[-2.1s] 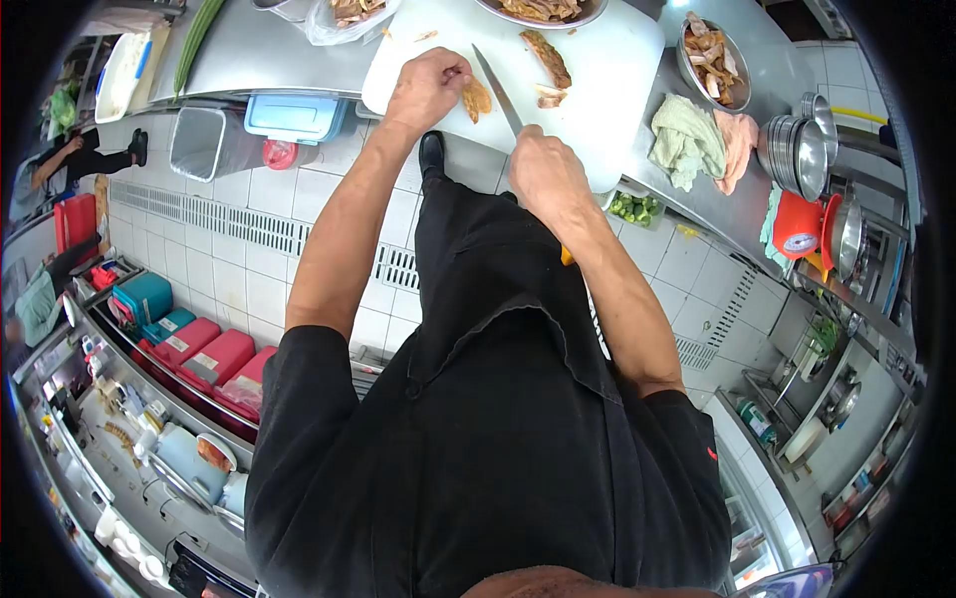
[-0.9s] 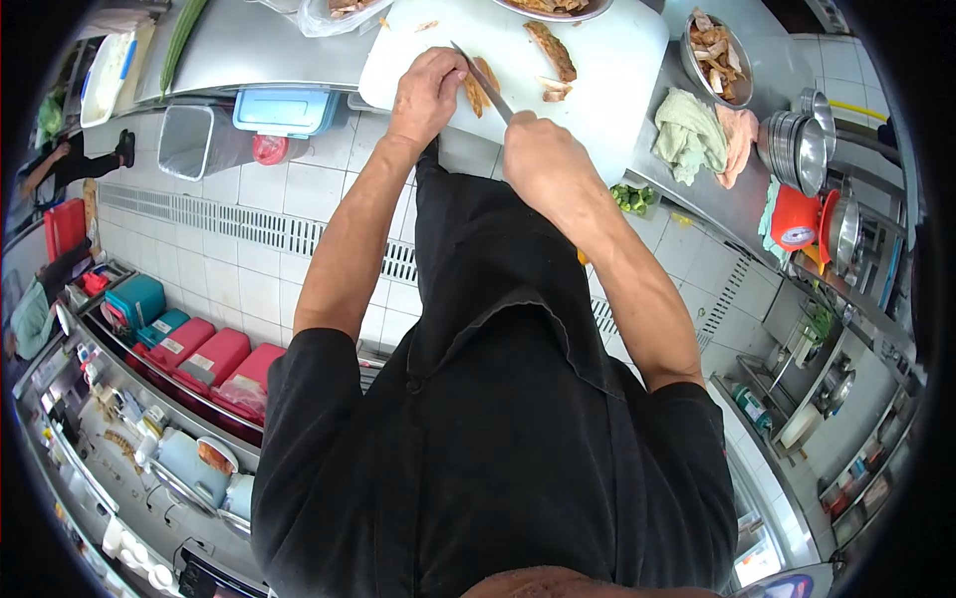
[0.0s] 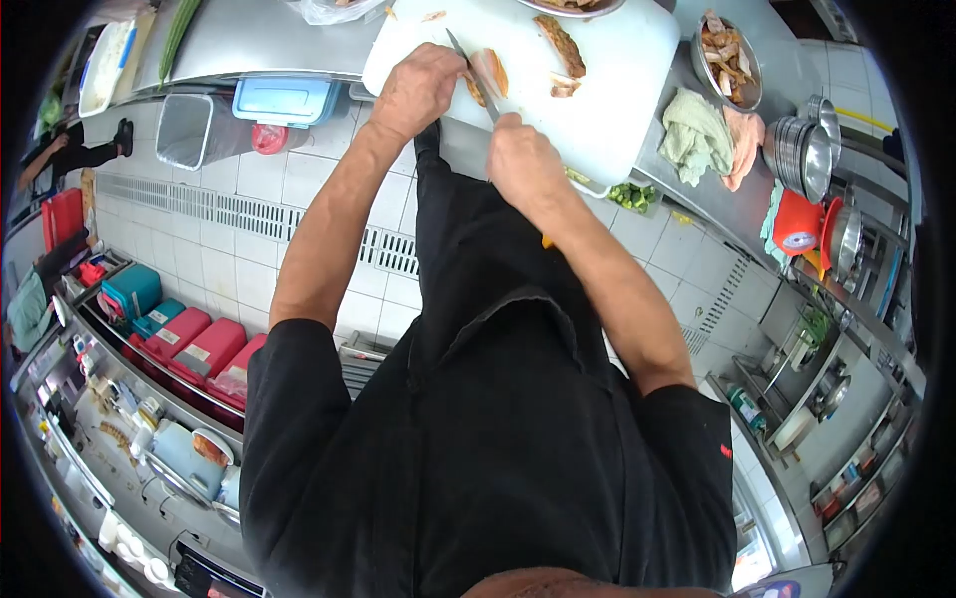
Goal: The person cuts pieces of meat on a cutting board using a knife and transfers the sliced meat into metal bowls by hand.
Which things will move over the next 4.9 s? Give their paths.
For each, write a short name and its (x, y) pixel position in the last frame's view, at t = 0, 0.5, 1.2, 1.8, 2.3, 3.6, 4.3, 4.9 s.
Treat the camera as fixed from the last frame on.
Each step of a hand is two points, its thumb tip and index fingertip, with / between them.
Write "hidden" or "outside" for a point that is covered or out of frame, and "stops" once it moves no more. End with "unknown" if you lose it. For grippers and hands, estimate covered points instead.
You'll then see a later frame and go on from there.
yellow-handled kitchen knife: (496, 117) (538, 138) (500, 115) (535, 124) (637, 181) (598, 175) (603, 166) (639, 174)
small golden-brown piece of meat: (480, 82) (490, 67) (454, 31) hidden hidden hidden hidden hidden
long browned piece of meat: (563, 46) (563, 46) (563, 46) (563, 46) (563, 46) (536, 79) (498, 58) (628, 86)
left hand: (453, 72)/(459, 66) (502, 80)/(486, 54) (459, 57)/(448, 32) (325, 17)/(321, 10) (544, 31)/(558, 32) (528, 107)/(527, 79) (510, 70)/(511, 34) (639, 105)/(641, 72)
right hand: (504, 141)/(510, 137) (539, 136)/(542, 157) (498, 111)/(504, 136) (540, 119)/(538, 146) (642, 190)/(635, 213) (603, 188)/(610, 200) (615, 169)/(612, 182) (645, 171)/(631, 193)

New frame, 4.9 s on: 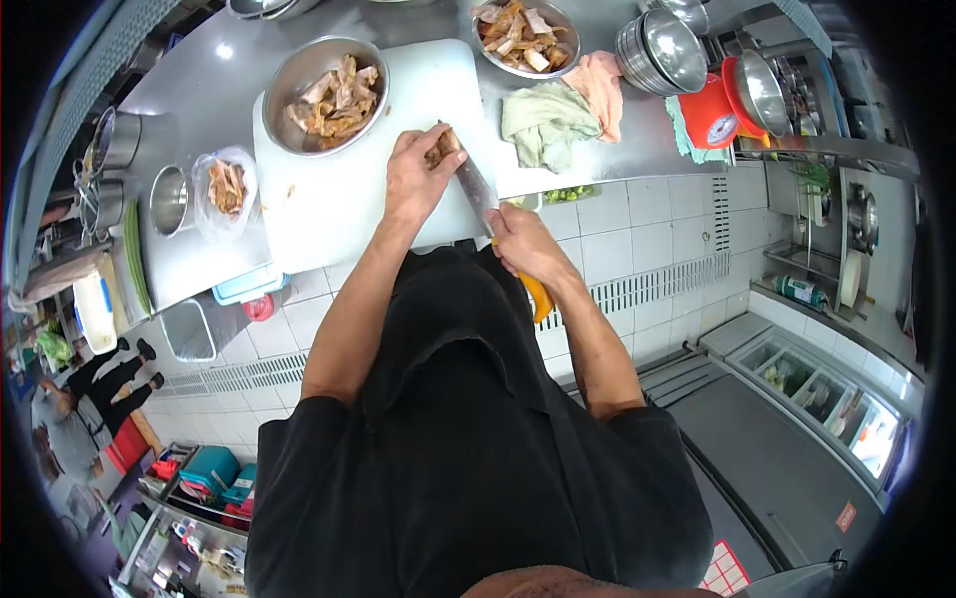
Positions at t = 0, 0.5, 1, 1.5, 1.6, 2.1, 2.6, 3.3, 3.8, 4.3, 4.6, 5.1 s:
yellow-handled kitchen knife: (490, 217) (580, 192) (540, 268) (548, 292) (548, 292) (553, 279) (499, 258) (523, 262) (539, 265) (586, 312) (587, 301) (558, 322)
small pale meat scrap: (428, 170) (428, 170) (468, 129) hidden hidden hidden hidden hidden hidden hidden hidden hidden
small brown strip of meat: hidden hidden hidden hidden hidden hidden hidden hidden (409, 161) (508, 26) hidden hidden
left hand: (459, 156)/(444, 127) (472, 119)/(483, 91) (461, 132)/(465, 129) (423, 27)/(419, 19) (356, 51)/(351, 45) (296, 109)/(300, 91) (365, 216)/(371, 189) (372, 202)/(366, 190) (402, 169)/(402, 163) (497, 26)/(498, 9) (293, 109)/(308, 95) (300, 102)/(300, 89)
right hand: (491, 213)/(495, 235) (581, 189)/(576, 213) (543, 267)/(541, 288) (551, 290)/(550, 308) (550, 291)/(550, 307) (555, 278)/(555, 294) (498, 255)/(506, 264) (429, 242)/(435, 237) (542, 267)/(549, 278) (587, 313)/(585, 329) (586, 298)/(587, 317) (557, 320)/(557, 338)

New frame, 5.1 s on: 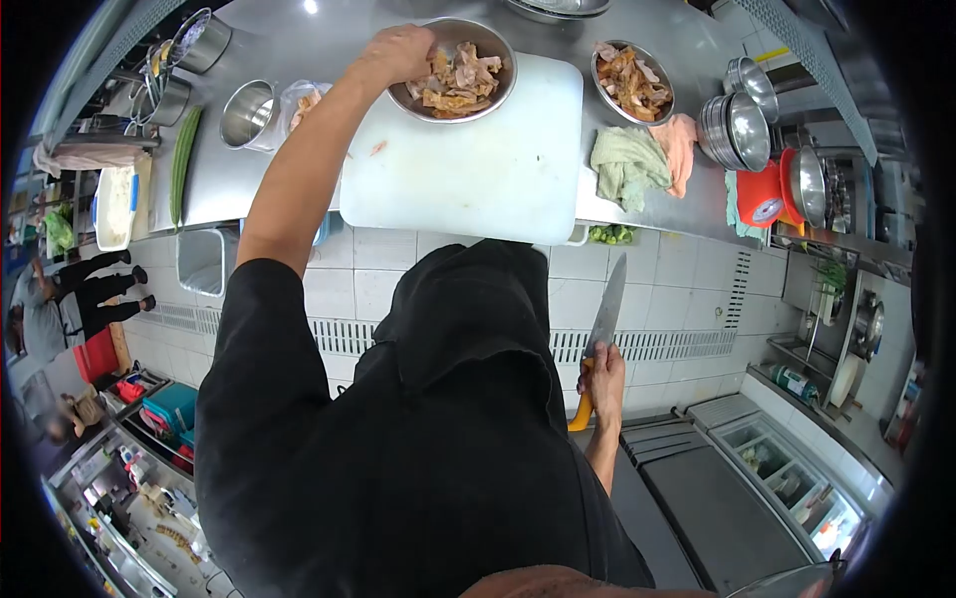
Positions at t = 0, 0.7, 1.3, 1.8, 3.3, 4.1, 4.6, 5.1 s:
yellow-handled kitchen knife: (599, 342) (603, 296) (610, 293) (602, 282) (514, 218) (524, 220) (496, 226) (529, 233)
left hand: (425, 67)/(426, 55) (454, 61)/(463, 45) (449, 63)/(454, 55) (468, 76)/(471, 64) (490, 174)/(494, 170) (479, 175)/(487, 170) (480, 178)/(483, 173) (497, 194)/(489, 175)
right hand: (600, 340)/(594, 357) (603, 294)/(602, 314) (610, 292)/(607, 313) (604, 282)/(600, 303) (513, 238)/(521, 239) (522, 238)/(529, 240) (493, 246)/(500, 246) (528, 245)/(535, 255)

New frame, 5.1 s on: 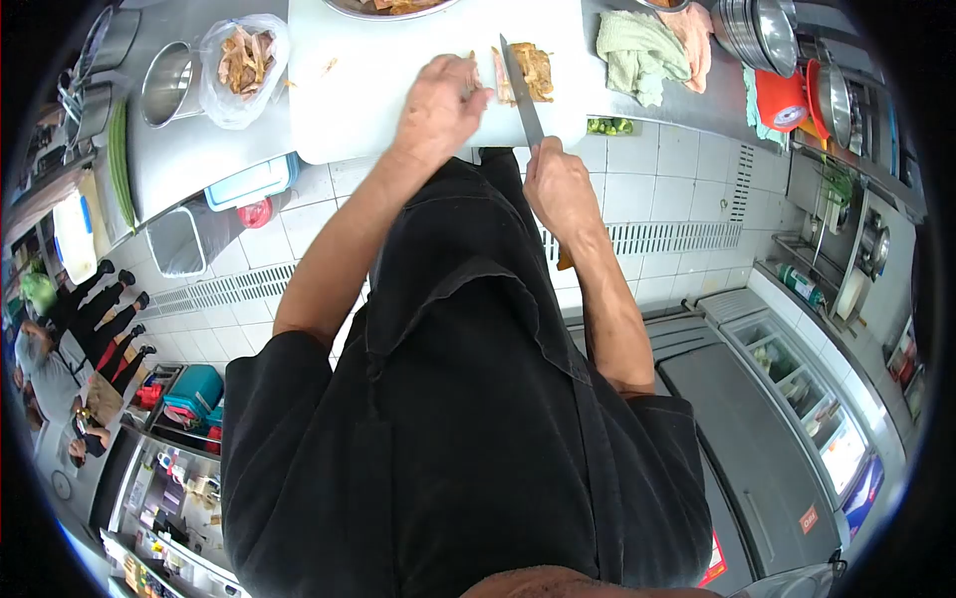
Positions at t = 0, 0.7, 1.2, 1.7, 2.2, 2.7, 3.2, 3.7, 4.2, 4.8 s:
yellow-handled kitchen knife: (535, 138) (340, 131) (594, 183) (598, 160) (590, 144) (595, 140) (567, 113) (555, 99) (558, 98) (619, 125)
broad piece of meat with golden skin: (532, 72) (532, 72) (532, 72) (514, 71) (546, 84) (504, 53) (510, 58) (512, 59) (511, 67) (509, 75)
pale pink meat slices: (500, 76) (234, 53) hidden hidden hidden hidden hidden hidden hidden hidden
thin brown meat trimming: hidden hidden hidden hidden hidden hidden hidden hidden (533, 40) (550, 25)
left hand: (489, 95)/(475, 74) (235, 62)/(227, 56) (520, 83)/(494, 45) (501, 60)/(491, 31) (538, 95)/(527, 71) (477, 86)/(496, 69) (496, 47)/(500, 33) (497, 47)/(500, 39) (495, 48)/(498, 40) (538, 32)/(535, 21)
right hand: (536, 153)/(545, 163) (341, 133)/(361, 140) (594, 184)/(588, 205) (601, 165)/(596, 183) (592, 145)/(590, 162) (595, 140)/(593, 158) (577, 136)/(582, 130) (566, 123)/(569, 119) (567, 112)/(571, 114) (618, 124)/(620, 142)

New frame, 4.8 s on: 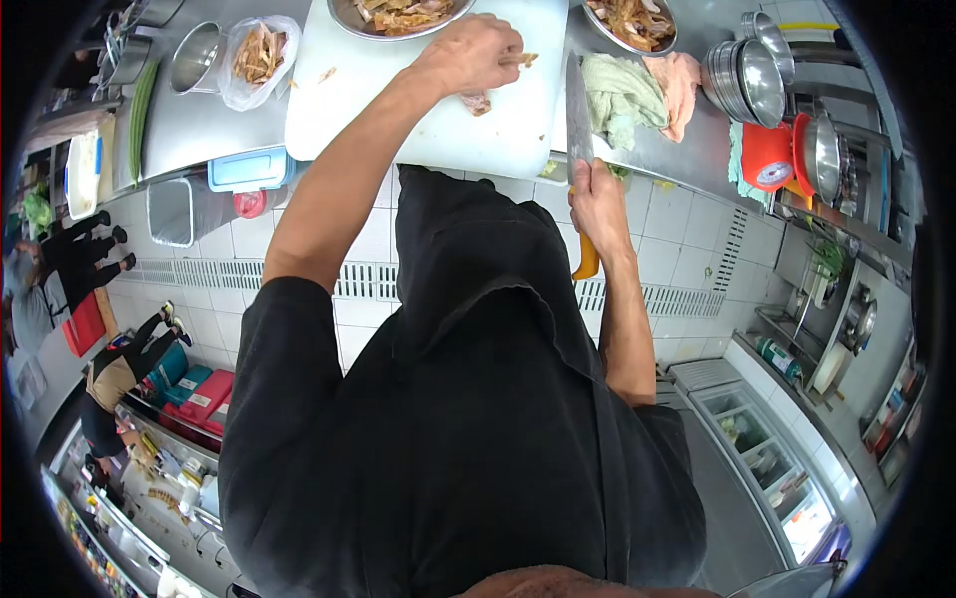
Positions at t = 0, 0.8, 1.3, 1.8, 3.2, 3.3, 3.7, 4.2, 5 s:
yellow-handled kitchen knife: (581, 161) (518, 157) (666, 85) (672, 121) (501, 151) (489, 140) (489, 140) (463, 120) (643, 188)
broad piece of meat with golden skin: (476, 102) (451, 86) (645, 5) hidden hidden hidden hidden hidden hidden
narrow tan piece of meat: hidden hidden hidden hidden hidden hidden hidden (436, 93) (457, 101)
left hand: (509, 64)/(509, 54) (453, 97)/(441, 69) (637, 5)/outside (416, 1)/outside (433, 97)/(435, 91) (432, 99)/(435, 92) (427, 97)/(430, 92) (424, 95)/(426, 91) (448, 103)/(452, 94)
right hand: (579, 160)/(581, 179) (527, 154)/(522, 176) (672, 87)/(661, 98) (677, 123)/(664, 138) (517, 172)/(520, 171) (505, 160)/(508, 159) (508, 160)/(512, 158) (481, 140)/(484, 137) (653, 183)/(634, 198)

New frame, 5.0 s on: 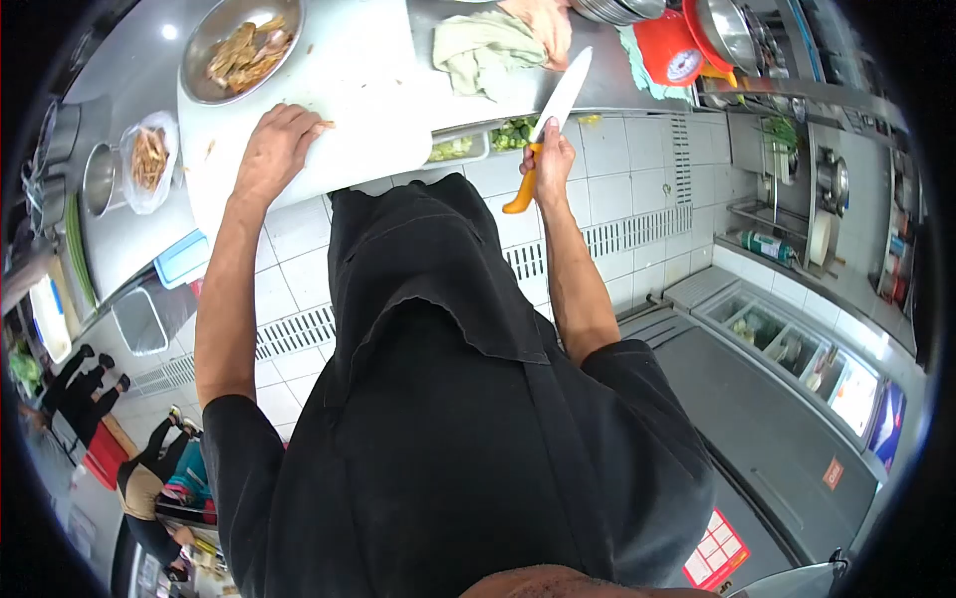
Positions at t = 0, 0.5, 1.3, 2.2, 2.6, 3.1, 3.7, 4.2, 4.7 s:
yellow-handled kitchen knife: (544, 129) (548, 133) (549, 220) (541, 176) (403, 157) (336, 154) (334, 132) (336, 134) (391, 144)
pinkish piece of meat: hidden hidden hidden (210, 56) (293, 136) (293, 133) (292, 134) (297, 128) (291, 143)
left hand: (315, 130)/(316, 119) (298, 133)/(298, 128) (231, 47)/(223, 38) (192, 52)/(195, 47) (255, 148)/(247, 131) (275, 149)/(272, 145) (270, 146)/(266, 141) (276, 142)/(273, 137) (275, 165)/(274, 153)
right hand: (552, 120)/(538, 142) (560, 124)/(543, 145) (539, 232)/(555, 209) (540, 180)/(540, 196) (406, 168)/(424, 173) (361, 164)/(364, 160) (339, 140)/(361, 137) (355, 144)/(362, 139) (392, 148)/(417, 152)

